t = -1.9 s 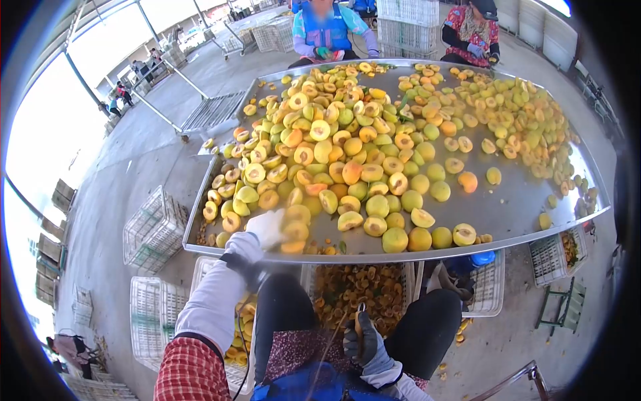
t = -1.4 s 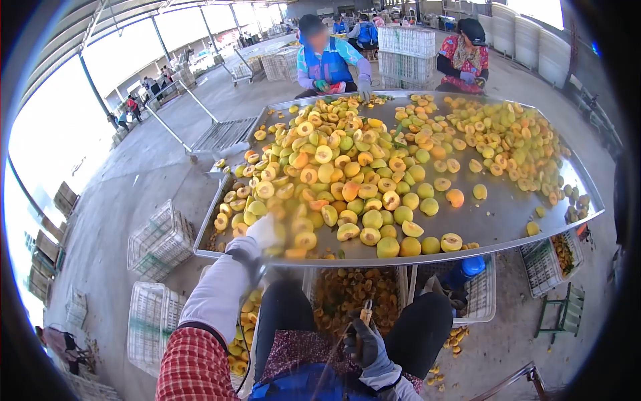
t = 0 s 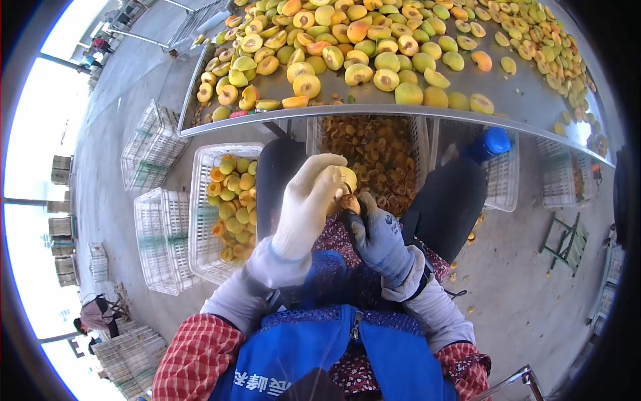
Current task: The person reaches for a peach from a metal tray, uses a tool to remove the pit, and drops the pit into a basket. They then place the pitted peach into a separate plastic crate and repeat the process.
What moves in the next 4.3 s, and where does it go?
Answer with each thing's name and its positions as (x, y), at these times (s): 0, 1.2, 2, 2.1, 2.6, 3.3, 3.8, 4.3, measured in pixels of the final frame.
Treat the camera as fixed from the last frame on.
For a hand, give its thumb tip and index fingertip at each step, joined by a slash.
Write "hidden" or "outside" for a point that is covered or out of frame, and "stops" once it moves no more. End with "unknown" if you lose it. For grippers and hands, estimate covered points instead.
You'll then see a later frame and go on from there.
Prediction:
wooden-handled pitting tool: (350, 203) (351, 203) (347, 202) (345, 204) (342, 208) (346, 211) (356, 208) (337, 222)
yellow-green peach half: (343, 182) (350, 182) (336, 184) (334, 186) (333, 183) (340, 181) (350, 182) (344, 196)
left hand: (331, 169)/(341, 165) (339, 166)/(347, 163) (322, 167)/(338, 160) (317, 169)/(334, 162) (322, 172)/(330, 166) (347, 178)/(347, 170) (357, 175)/(357, 170) (335, 176)/(351, 177)
right hand: (347, 220)/(352, 206) (352, 219)/(339, 206) (352, 223)/(358, 208) (348, 225)/(356, 213) (335, 232)/(345, 206) (335, 230)/(339, 203) (355, 209)/(345, 221) (344, 218)/(334, 238)

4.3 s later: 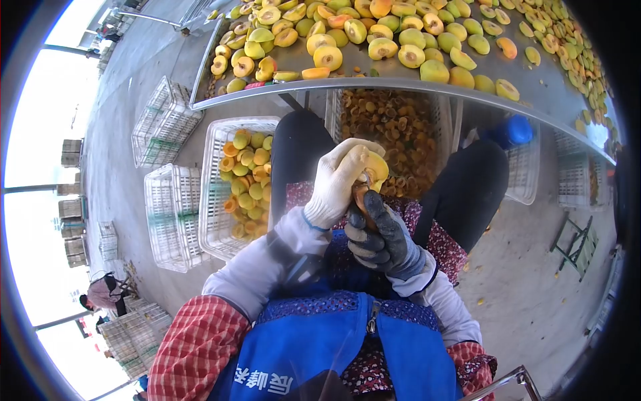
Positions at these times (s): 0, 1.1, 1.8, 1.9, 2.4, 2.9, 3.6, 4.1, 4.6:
wooden-handled pitting tool: (362, 197) (405, 151) (397, 142) (381, 154) (399, 148) (342, 213) (371, 191) stops
orange peach half: (316, 72) (328, 65) (353, 159) (354, 149) (353, 167) (350, 157) (369, 168) stops
left hand: (363, 146)/(378, 149) (341, 70)/(321, 66) (345, 127)/(361, 139) (345, 130)/(352, 130) (354, 149)/(363, 146) (331, 136)/(350, 141) (358, 153)/(372, 158) (363, 154)/(369, 150) (375, 156)/(376, 156)
right hand: (369, 193)/(357, 215) (411, 145)/(393, 160) (383, 157)/(384, 140) (369, 168)/(372, 144) (378, 169)/(381, 149) (339, 221)/(346, 198) (367, 207)/(378, 194) (364, 204)/(376, 192) (364, 214)/(366, 188)

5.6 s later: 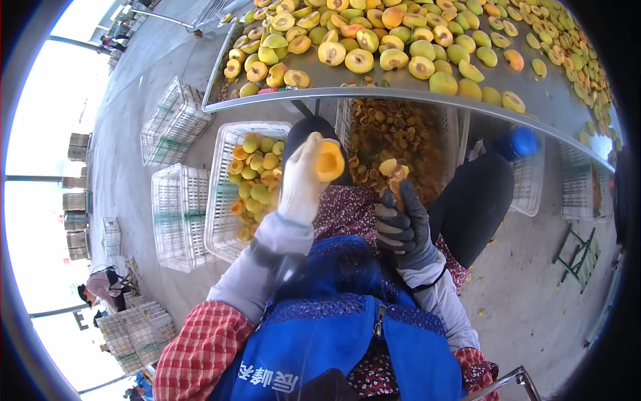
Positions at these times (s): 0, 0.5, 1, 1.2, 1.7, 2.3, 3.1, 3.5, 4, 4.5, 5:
wooden-handled pitting tool: (397, 186) (403, 176) (410, 156) (403, 133) (384, 159) (386, 181) (387, 185) (382, 194) (394, 187) (392, 175) (405, 164)
yellow peach half: (296, 78) (298, 76) (296, 71) (341, 92) (349, 145) (380, 156) (390, 163) (388, 167) (348, 171) hidden hidden
left hand: (316, 138)/(330, 145) (303, 69)/(290, 62) (304, 73)/(290, 62) (354, 84)/(339, 75) (364, 133)/(361, 126) (368, 138)/(383, 134) (389, 150)/(394, 150) (380, 149)/(394, 156) (336, 145)/(357, 152) (253, 78)/(236, 81) (251, 81)/(239, 76)
right hand: (409, 182)/(392, 197) (409, 172)/(394, 180) (417, 153)/(398, 162) (416, 130)/(390, 150) (381, 178)/(387, 164) (381, 198)/(388, 177) (395, 186)/(373, 205) (394, 190)/(376, 207) (403, 183)/(390, 202) (402, 171)/(385, 180) (413, 158)/(395, 169)

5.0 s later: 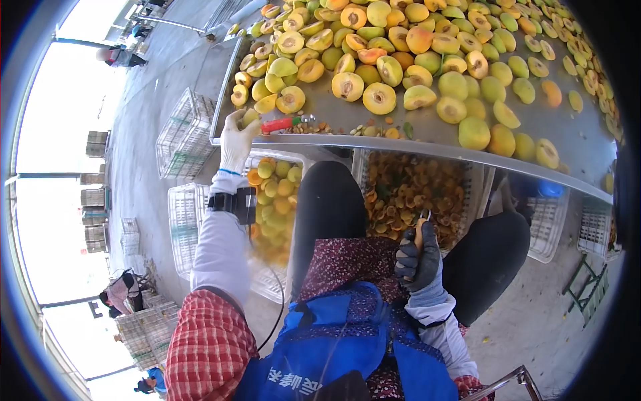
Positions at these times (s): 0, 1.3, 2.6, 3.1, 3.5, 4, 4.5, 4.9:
wooden-handled pitting tool: (421, 231) (390, 273) (408, 287) (408, 294) (397, 291) (402, 300) (404, 291) (412, 252)
green-skinned peach half: (248, 119) (389, 251) (394, 249) (402, 254) (395, 254) (412, 261) (289, 221) hidden
left hand: (257, 121)/(245, 112) (385, 261)/(402, 251) (409, 277)/(418, 258) (429, 280)/(423, 271) (415, 272)/(416, 266) (416, 263)/(429, 265) (274, 222)/(292, 216) (352, 96)/(330, 81)
right hand: (430, 223)/(409, 235) (378, 293)/(383, 267) (398, 297)/(389, 286) (397, 307)/(387, 297) (386, 302)/(377, 291) (414, 294)/(394, 317) (415, 284)/(393, 307) (420, 248)/(399, 263)

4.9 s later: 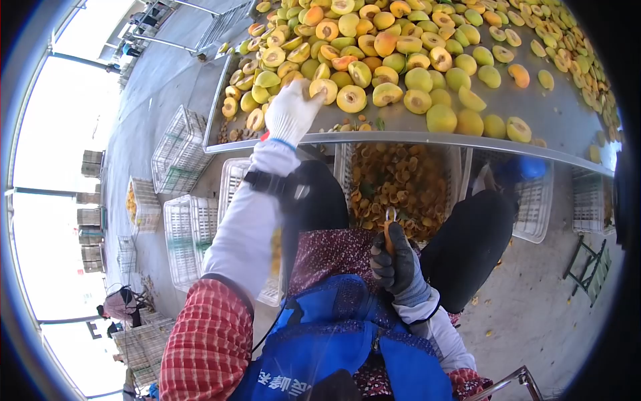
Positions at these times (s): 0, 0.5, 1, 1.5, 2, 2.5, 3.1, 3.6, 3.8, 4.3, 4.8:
wooden-handled pitting tool: (390, 231) (411, 197) (376, 245) (371, 257) (376, 261) (382, 278) (403, 274) (405, 232) (409, 225) (423, 202) (403, 233)
yellow peach half: (322, 90) (346, 164) (365, 225) (363, 237) (363, 243) (382, 236) (367, 234) hidden hidden hidden hidden
large yellow peach half: (352, 98) (352, 98) (352, 98) (352, 98) (352, 98) (352, 98) (352, 98) (352, 98) (355, 99) (387, 196) (357, 220)
left hand: (324, 96)/(305, 85) (351, 163)/(351, 138) (347, 210)/(369, 208) (362, 232)/(369, 221) (368, 244)/(372, 229) (394, 234)/(400, 231) (354, 209)/(376, 218) (285, 161)/(278, 154) (357, 103)/(342, 90) (392, 195)/(385, 164) (348, 216)/(360, 195)
right hand: (396, 226)/(377, 242) (406, 202)/(394, 203) (375, 262)/(382, 251) (361, 276)/(366, 250) (363, 283)/(370, 254) (398, 264)/(372, 287) (419, 254)/(397, 285) (416, 225)/(398, 239) (418, 219)/(401, 229) (414, 213)/(412, 200) (388, 249)/(385, 237)

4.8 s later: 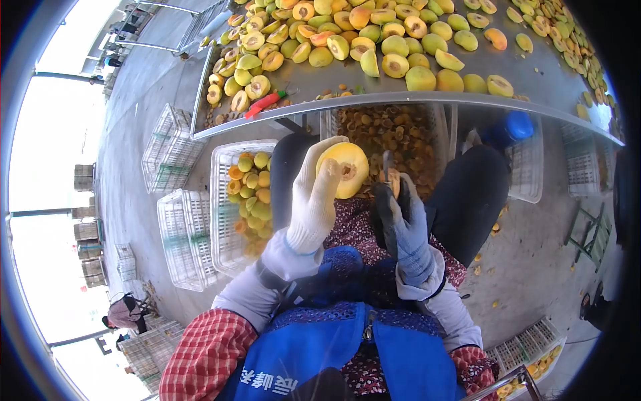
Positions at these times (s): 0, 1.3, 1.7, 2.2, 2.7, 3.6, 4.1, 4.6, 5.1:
wooden-handled pitting tool: (391, 178) (373, 212) (366, 212) (369, 214) (369, 215) (370, 217) (384, 190) (389, 177) (403, 155)
large yellow peach half: (343, 169) (372, 192) (373, 200) (367, 197) (371, 202) (318, 195) hidden hidden hidden
orange-yellow peach half: (257, 87) (257, 87) (257, 87) (257, 87) (257, 87) (257, 87) (257, 87) (304, 76) (369, 159)
left hand: (330, 159)/(342, 142) (378, 189)/(380, 180) (369, 203)/(382, 192) (375, 189)/(376, 182) (380, 194)/(382, 188) (293, 170)/(321, 176) (229, 107)/(221, 108) (309, 88)/(306, 73) (380, 183)/(360, 110)
right hand: (377, 195)/(373, 185) (365, 228)/(358, 232) (371, 217)/(360, 231) (378, 213)/(368, 229) (372, 220)/(362, 246) (379, 209)/(363, 233) (392, 180)/(376, 201) (397, 170)/(381, 190) (386, 159)/(381, 158)

